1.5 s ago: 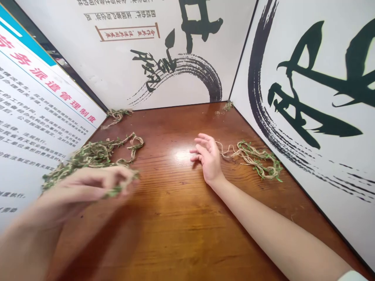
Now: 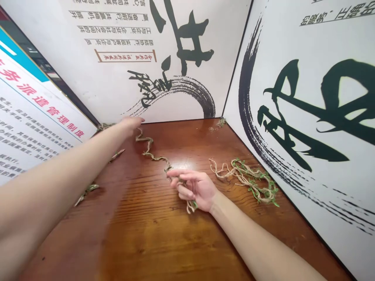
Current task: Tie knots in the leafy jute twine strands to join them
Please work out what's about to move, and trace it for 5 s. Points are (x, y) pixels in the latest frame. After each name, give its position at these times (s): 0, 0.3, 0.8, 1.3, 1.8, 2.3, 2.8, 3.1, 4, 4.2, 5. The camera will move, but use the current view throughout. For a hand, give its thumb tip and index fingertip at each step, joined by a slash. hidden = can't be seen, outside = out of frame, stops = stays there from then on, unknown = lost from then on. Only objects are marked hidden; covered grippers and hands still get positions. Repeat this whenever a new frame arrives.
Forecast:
leafy jute twine strand: (159, 158) (157, 162) (151, 159) (142, 146) (144, 146) (146, 146) (145, 145) (145, 145) (141, 164) (141, 164) (140, 160)
left hand: (147, 111)/(147, 118) (186, 170)/(187, 157) (173, 178)/(183, 167) (175, 146)/(173, 144) (177, 140)/(171, 142) (177, 140)/(173, 142) (177, 140)/(172, 142) (177, 140)/(172, 142) (178, 162)/(181, 163) (177, 162)/(176, 175) (175, 161)/(178, 160)
right hand: (182, 182)/(171, 179) (180, 179)/(178, 176) (174, 180)/(174, 173) (178, 147)/(179, 147) (179, 140)/(182, 142) (180, 140)/(183, 142) (180, 140)/(183, 142) (180, 140)/(182, 142) (184, 159)/(182, 155) (182, 159)/(180, 155) (178, 160)/(174, 159)

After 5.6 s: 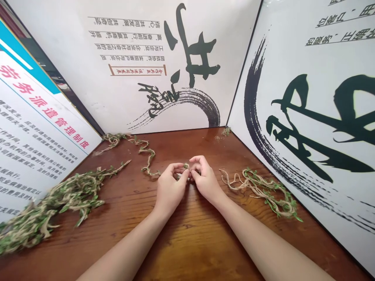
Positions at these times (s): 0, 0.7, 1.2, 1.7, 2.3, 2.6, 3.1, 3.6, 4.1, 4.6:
left hand: (187, 171)/(185, 167) (185, 170)/(187, 173) (185, 172)/(185, 175) (190, 174)/(190, 175) (190, 172)/(191, 172) (188, 175)/(192, 174) (189, 175)/(192, 177) (194, 174)/(194, 169) (196, 174)/(191, 176) (190, 168)/(187, 176)
right hand: (191, 172)/(190, 164) (194, 173)/(188, 171) (182, 174)/(184, 173) (184, 175)/(187, 168) (188, 171)/(192, 170) (190, 172)/(193, 170) (190, 171)/(195, 169) (193, 175)/(198, 170) (195, 176)/(200, 172) (191, 176)/(196, 173)

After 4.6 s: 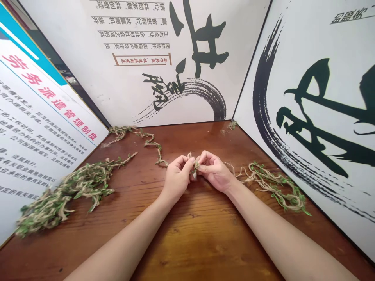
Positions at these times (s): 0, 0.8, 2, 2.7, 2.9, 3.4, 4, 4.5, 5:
left hand: (196, 160)/(193, 167) (197, 157)/(199, 161) (199, 167)/(195, 174) (194, 168)/(196, 172) (191, 163)/(193, 165) (194, 162)/(197, 167) (191, 157)/(194, 159) (195, 163)/(191, 163) (195, 165)/(199, 159)
right hand: (197, 167)/(202, 164) (194, 164)/(197, 167) (201, 151)/(204, 153) (204, 147)/(208, 152) (207, 147)/(210, 145) (195, 159)/(196, 154) (192, 160)/(194, 160) (193, 162)/(192, 163) (194, 160)/(194, 163)

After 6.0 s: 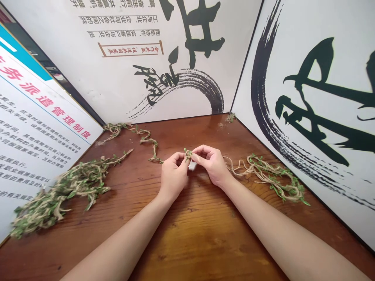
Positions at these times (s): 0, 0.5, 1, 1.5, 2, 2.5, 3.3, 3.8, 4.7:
left hand: (191, 157)/(193, 159) (192, 160)/(193, 162) (192, 158)/(192, 158) (193, 158)/(192, 159) (192, 159)/(189, 160) (191, 158)/(190, 157) (187, 157)/(185, 158) (187, 159)/(185, 160) (189, 162)/(188, 161)
right hand: (189, 157)/(192, 156) (190, 158)/(192, 149) (192, 159)/(192, 151) (192, 159)/(193, 153) (192, 156)/(193, 152) (189, 156)/(189, 152) (188, 157)/(189, 159) (188, 155)/(192, 157) (190, 164)/(193, 153)

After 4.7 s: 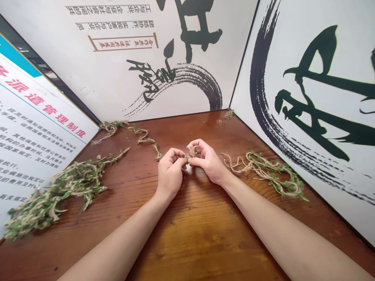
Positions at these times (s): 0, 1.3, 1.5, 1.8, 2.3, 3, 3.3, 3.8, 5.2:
leafy jute twine strand: (159, 155) (158, 153) (156, 148) (155, 145) (152, 142) (153, 143) (154, 143) (156, 158) (158, 157)
left hand: (186, 160)/(185, 159) (182, 153)/(180, 151) unknown
right hand: (187, 162)/(190, 150) (190, 163)/(184, 152) (190, 162)/(185, 152) (189, 162)/(185, 152) (190, 161)/(186, 152) (191, 161)/(189, 152) (192, 161)/(190, 152) (201, 149)/(202, 141) (192, 148)/(195, 146)

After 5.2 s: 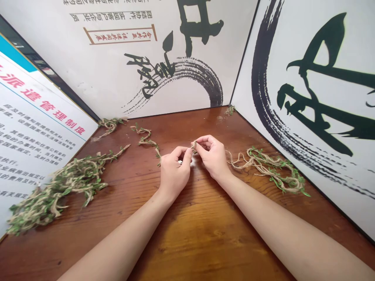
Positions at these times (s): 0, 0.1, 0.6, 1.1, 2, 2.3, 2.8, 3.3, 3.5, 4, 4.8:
leafy jute twine strand: (158, 153) (159, 152) (159, 150) (160, 148) (162, 146) stops
left hand: (191, 150)/(194, 155) (193, 150)/(195, 152) (188, 151)/(189, 148) (188, 149)/(190, 148) (188, 150)/(188, 149) (190, 152)/(191, 152) (186, 150)/(187, 154) (188, 152)/(190, 154) (186, 151)/(187, 155) (188, 150)/(184, 151) (185, 148)/(187, 153)
right hand: (193, 144)/(196, 143) (192, 146)/(193, 145) (188, 149)/(187, 148) (191, 146)/(189, 142) (184, 151)/(188, 148) (186, 152)/(189, 144) (187, 151)/(187, 147) (189, 150)/(190, 143) (185, 149)/(188, 143) (186, 151)/(191, 150) (188, 151)/(190, 150)

